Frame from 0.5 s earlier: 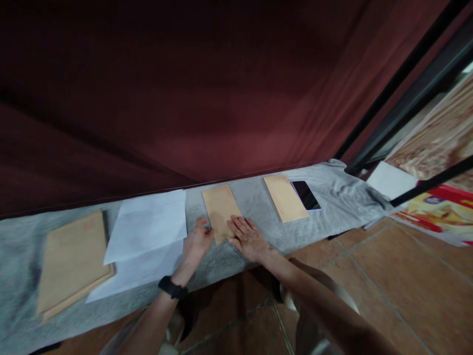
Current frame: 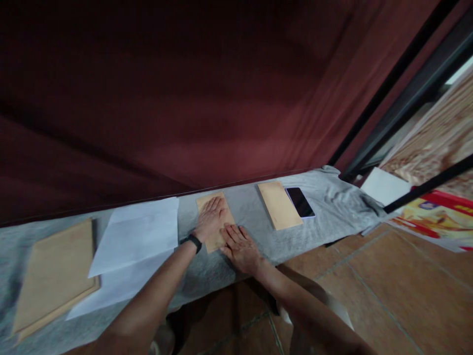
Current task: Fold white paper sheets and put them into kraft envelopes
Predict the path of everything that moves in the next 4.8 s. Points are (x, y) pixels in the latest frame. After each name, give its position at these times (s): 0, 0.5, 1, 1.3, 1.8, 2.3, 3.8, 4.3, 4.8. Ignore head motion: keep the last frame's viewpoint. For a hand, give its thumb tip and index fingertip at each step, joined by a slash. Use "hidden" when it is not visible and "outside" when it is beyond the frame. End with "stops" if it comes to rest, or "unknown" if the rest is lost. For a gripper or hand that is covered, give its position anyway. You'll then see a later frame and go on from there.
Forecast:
kraft envelope: (216, 221) (214, 213) (217, 219) (217, 220) (217, 218) (211, 207) (224, 221) (225, 219) (223, 229)
left hand: (224, 211)/(223, 201) (226, 230)/(229, 217) (231, 267)/(230, 248) (226, 267)/(224, 250) (221, 251)/(224, 242) (216, 236)/(218, 233) (225, 247)/(218, 247) (230, 242)/(231, 229) (233, 214)/(233, 203)
right hand: (222, 250)/(221, 231) (234, 233)/(226, 234) (225, 249)/(219, 239) (226, 254)/(221, 238) (238, 236)/(233, 231) (234, 225)/(230, 222) (222, 251)/(218, 238) (225, 251)/(222, 233) (228, 245)/(236, 228)

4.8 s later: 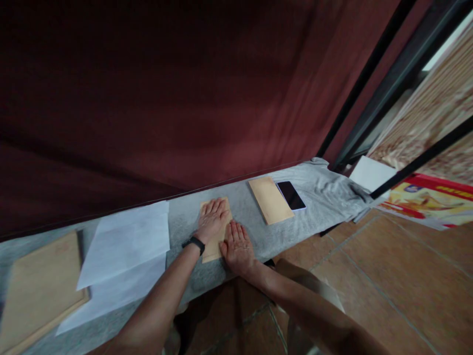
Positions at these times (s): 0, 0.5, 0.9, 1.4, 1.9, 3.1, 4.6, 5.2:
kraft envelope: (216, 229) (217, 221) (217, 223) (219, 225) (218, 223) (210, 219) (212, 226) (211, 208)
left hand: (225, 213)/(225, 202) (219, 255)/(221, 237) (225, 267)/(223, 244) (209, 259)/(206, 241) (210, 248)/(197, 229) (212, 244)/(204, 234) (202, 233)/(197, 226) (208, 230)/(201, 220)
right hand: (221, 244)/(229, 227) (222, 242)/(227, 226) (226, 241)/(225, 225) (216, 267)/(220, 243) (215, 258)/(223, 235) (226, 227)/(229, 212) (230, 230)/(229, 226) (237, 219)/(233, 217)

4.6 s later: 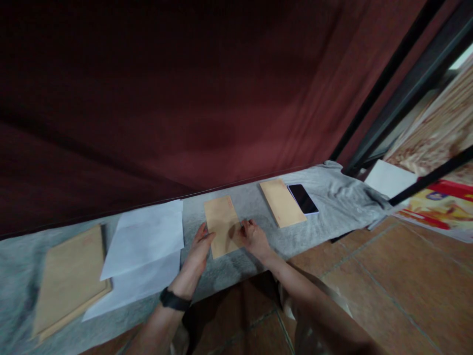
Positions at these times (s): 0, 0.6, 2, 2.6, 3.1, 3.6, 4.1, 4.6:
kraft envelope: (224, 226) (223, 208) hidden (283, 201) stops
left hand: (214, 233)/(209, 225) (221, 230)/(214, 220) (216, 239)/(214, 232) (203, 238)/(198, 224) (149, 243)/(125, 237) (138, 256)/(119, 244) (137, 261)/(124, 245) (131, 247)/(112, 238)
right hand: (241, 231)/(240, 227) (249, 220)/(245, 218) unknown

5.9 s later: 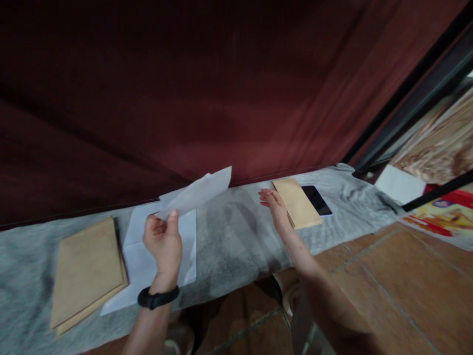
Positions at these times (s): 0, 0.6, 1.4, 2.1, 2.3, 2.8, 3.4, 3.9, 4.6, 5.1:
white paper sheet: (194, 194) (234, 222) (236, 221) (234, 225) (241, 236) (237, 231) stops
left hand: (179, 212)/(174, 218) (250, 261)/(257, 254) unknown
right hand: (266, 193)/(263, 193) (259, 219)/(258, 215) (256, 221)/(257, 220) (266, 216)/(262, 218) (264, 222)/(263, 221) (260, 220)/(257, 217) (239, 229)/(237, 217) (238, 233)/(233, 220) (253, 224)/(253, 211) (240, 242)/(237, 227)

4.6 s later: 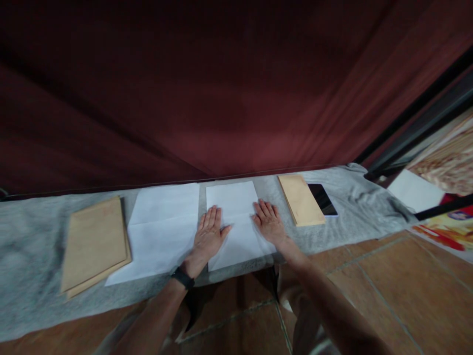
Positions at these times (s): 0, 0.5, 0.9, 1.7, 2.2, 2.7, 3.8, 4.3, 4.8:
white paper sheet: (236, 221) (235, 221) (235, 220) (235, 219) (236, 216) (237, 218) (237, 212) (236, 211) (236, 206)
left hand: (230, 226)/(220, 210) (228, 226)/(221, 210) (251, 259)/(246, 231) (232, 267)/(241, 246) (223, 252)/(230, 244) (214, 252)/(225, 244) (219, 230)/(218, 228) (217, 229)/(217, 233) (215, 210)/(209, 222)
right hand: (254, 217)/(255, 204) (240, 233)/(238, 218) (245, 231)/(242, 216) (257, 225)/(253, 212) (270, 224)/(256, 217) (263, 239)/(257, 235) (262, 225)/(258, 226) (263, 224)/(262, 228) (260, 210)/(261, 217)

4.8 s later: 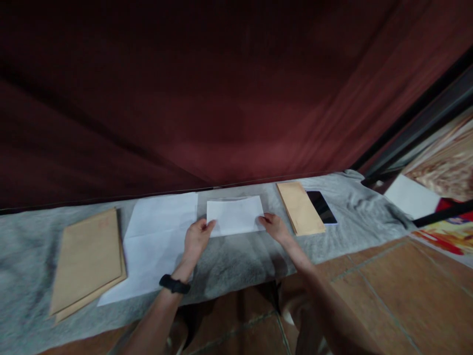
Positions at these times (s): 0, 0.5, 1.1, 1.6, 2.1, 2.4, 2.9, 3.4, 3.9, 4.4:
left hand: (214, 221)/(208, 233) (212, 217)/(207, 212) (217, 230)/(224, 217) (227, 235)/(232, 222) (214, 224)/(213, 212) (212, 224)/(208, 211) (212, 225)/(210, 212) (212, 225)/(215, 216) (212, 225)/(216, 216) (224, 223)/(227, 211)
right hand: (259, 219)/(261, 226) (259, 216)/(260, 220) (259, 216)/(262, 219) (260, 216)/(263, 219) (259, 217)/(262, 219) (259, 217)/(261, 219) (259, 216)/(263, 217) (259, 215)/(260, 210) (237, 224)/(239, 212) (238, 225)/(239, 212)

